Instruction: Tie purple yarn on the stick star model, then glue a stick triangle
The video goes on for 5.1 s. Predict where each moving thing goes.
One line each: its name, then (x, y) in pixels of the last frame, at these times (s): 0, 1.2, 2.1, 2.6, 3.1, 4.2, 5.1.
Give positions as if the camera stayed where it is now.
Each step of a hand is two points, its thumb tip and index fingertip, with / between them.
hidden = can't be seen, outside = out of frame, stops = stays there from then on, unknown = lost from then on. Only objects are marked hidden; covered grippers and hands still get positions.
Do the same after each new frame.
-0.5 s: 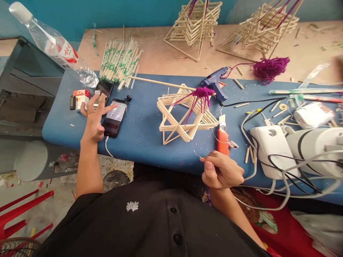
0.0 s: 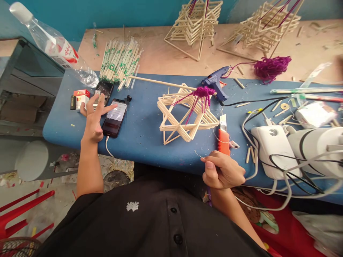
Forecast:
thin wire light string with small white battery box: (214, 145) (214, 143) (213, 143) (214, 143) (220, 141) (191, 140) (190, 138)
left hand: (100, 134)/(106, 93) (101, 133)/(119, 108) (93, 143)/(103, 97) (85, 138)/(92, 104) (189, 146)/(185, 132) (181, 143)/(183, 136) (184, 130)/(183, 134)
right hand: (205, 159)/(200, 161) (205, 158)/(200, 161) (206, 160)/(201, 161) (206, 159)/(201, 160) (206, 151)/(205, 148) (188, 143)/(186, 141) (185, 140)/(185, 139)

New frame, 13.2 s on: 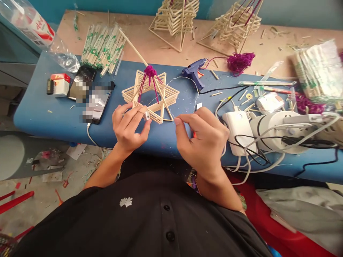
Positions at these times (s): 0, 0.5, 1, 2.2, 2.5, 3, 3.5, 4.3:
thin wire light string with small white battery box: (181, 89) (170, 87) (174, 88) (166, 88) (161, 101) (159, 101) (166, 93) (168, 86)
left hand: (148, 121)/(148, 109) (149, 120)/(148, 110) (150, 119)/(150, 108) (149, 119)/(150, 107) (148, 119)/(150, 107) (148, 121)/(150, 107) (146, 117)/(152, 105) (147, 116)/(159, 106)
right hand: (179, 118)/(176, 124) (165, 115)/(165, 125) (165, 108)/(163, 117) (163, 108)/(160, 109) (163, 107)/(164, 109) (161, 103)/(160, 109) (162, 108)/(163, 111) (160, 109)/(160, 113)

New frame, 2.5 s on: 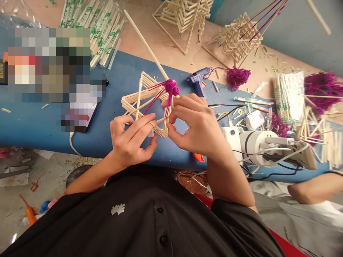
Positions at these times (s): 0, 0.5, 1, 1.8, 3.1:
thin wire light string with small white battery box: (170, 116) (169, 116) (177, 108) (180, 100) (160, 117)
left hand: (152, 133)/(157, 122) (152, 135)/(157, 122) (150, 133)/(159, 119) (152, 131)/(166, 120) (152, 131)/(160, 119)
right hand: (172, 123)/(173, 126) (171, 120)/(170, 126) (170, 125)/(172, 128) (167, 125)/(168, 130) (172, 94)/(174, 93)

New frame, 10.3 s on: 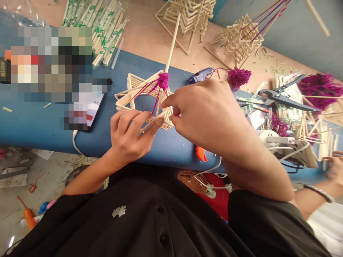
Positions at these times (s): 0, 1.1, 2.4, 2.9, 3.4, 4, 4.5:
thin wire light string with small white battery box: (156, 120) (156, 121) (156, 121) (159, 117) (163, 114) (159, 131) (159, 131)

